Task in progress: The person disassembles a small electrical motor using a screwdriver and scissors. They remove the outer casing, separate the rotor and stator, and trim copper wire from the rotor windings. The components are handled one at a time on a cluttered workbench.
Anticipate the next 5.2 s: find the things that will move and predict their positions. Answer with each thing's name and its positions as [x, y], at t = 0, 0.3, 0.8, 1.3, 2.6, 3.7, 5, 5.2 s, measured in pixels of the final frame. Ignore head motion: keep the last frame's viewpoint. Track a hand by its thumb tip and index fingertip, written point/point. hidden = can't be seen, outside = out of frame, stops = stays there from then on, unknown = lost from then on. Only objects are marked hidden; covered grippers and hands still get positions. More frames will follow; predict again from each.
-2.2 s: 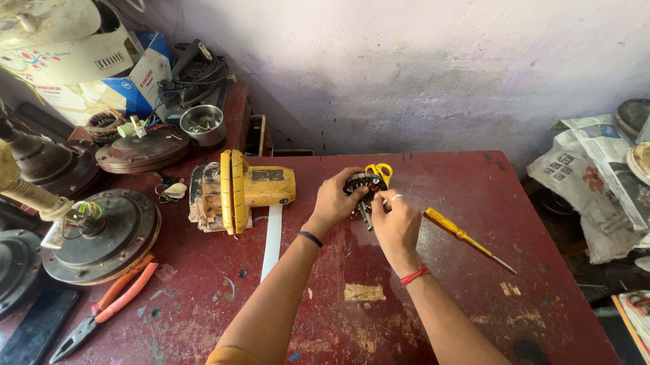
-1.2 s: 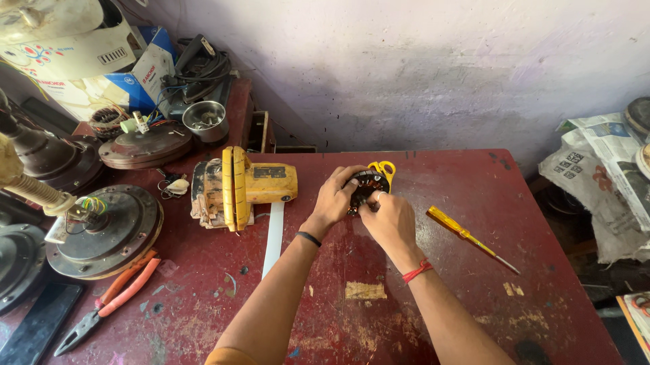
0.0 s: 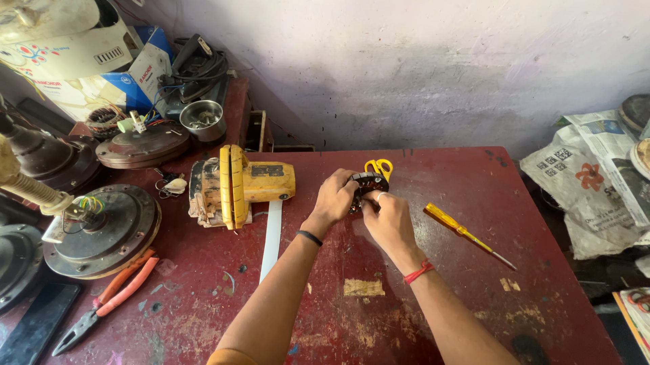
black fan stator with copper windings: [367, 190] [364, 188] [364, 188] [363, 189] [364, 189] [342, 195] [332, 201] [331, 201]
left hand: [352, 181]/[356, 177] [350, 179]/[356, 171] [351, 180]/[354, 179] [348, 179]/[353, 170] [358, 185]/[356, 178] [324, 199]/[333, 193] [308, 198]/[319, 189] [306, 198]/[319, 189]
right hand: [367, 203]/[363, 199] [366, 205]/[364, 202] [365, 194]/[364, 189] [364, 220]/[360, 217] [371, 185]/[370, 176] [333, 219]/[341, 200] [332, 194]/[331, 192] [330, 194]/[331, 193]

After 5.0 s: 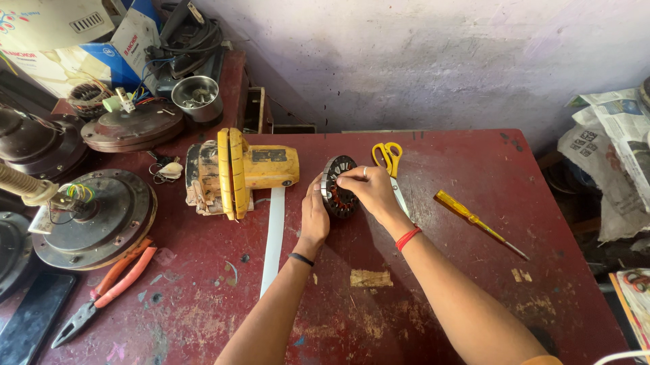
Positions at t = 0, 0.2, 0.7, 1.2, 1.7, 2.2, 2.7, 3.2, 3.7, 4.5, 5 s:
black fan stator with copper windings: [340, 188] [339, 188] [336, 188] [337, 190] [345, 185] [375, 178] [368, 178] [366, 177] [368, 178] [370, 187] [368, 181]
left hand: [314, 184]/[325, 174] [312, 184]/[325, 174] [309, 186]/[318, 175] [316, 188]/[321, 190] [340, 202]/[341, 192] [365, 185]/[374, 152] [361, 165]/[364, 153] [369, 168]/[363, 157] [373, 171]/[363, 157] [384, 192]/[373, 174] [371, 182]/[368, 159]
right hand: [340, 181]/[339, 178] [338, 181]/[339, 179] [339, 184]/[338, 180] [336, 190]/[338, 184] [359, 188]/[355, 181] [389, 173]/[384, 159] [374, 191]/[379, 184] [366, 188]/[363, 191] [398, 166]/[401, 166] [379, 160]/[383, 159] [377, 183]/[378, 172]

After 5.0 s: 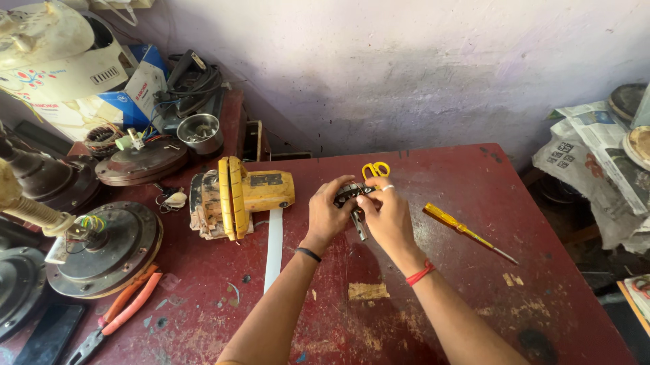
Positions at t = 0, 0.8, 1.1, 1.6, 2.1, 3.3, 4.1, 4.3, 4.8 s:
yellow-handled screwdriver: [469, 233] [469, 233] [469, 233] [469, 233] [469, 233] [469, 233] [469, 238] [439, 200] [395, 164]
left hand: [357, 198]/[352, 177] [352, 203]/[359, 183] [347, 202]/[357, 179] [345, 200]/[353, 188] [343, 198]/[344, 190] [355, 190]/[354, 172] [347, 186]/[345, 179] [348, 187]/[346, 181] [350, 189]/[346, 185]
right hand: [361, 198]/[362, 187] [356, 206]/[356, 202] [359, 203]/[357, 198] [358, 203]/[358, 197] [357, 214]/[356, 208] [358, 243]/[354, 243] [458, 233]/[463, 228] [428, 197]/[427, 193] [385, 161]/[388, 158]

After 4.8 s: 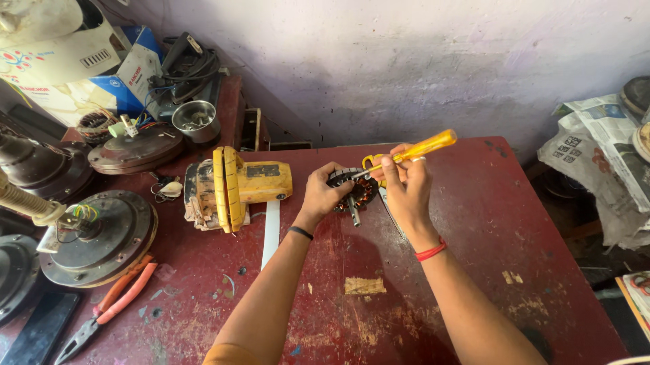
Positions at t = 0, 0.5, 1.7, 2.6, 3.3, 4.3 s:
black fan stator with copper windings: [352, 190] [351, 189] [355, 197] [329, 217] [334, 216] [350, 188]
yellow-handled screwdriver: [398, 159] [388, 157] [427, 163] [353, 171] [366, 172] [433, 225]
left hand: [351, 183]/[346, 179] [349, 181]/[345, 177] [353, 197]/[347, 185] [321, 221]/[322, 209] [320, 221]/[328, 207] [345, 182]/[343, 168]
right hand: [388, 156]/[391, 153] [374, 156]/[376, 157] [403, 165]/[409, 159] [340, 182]/[346, 171] [354, 176]/[361, 173] [410, 218]/[414, 212]

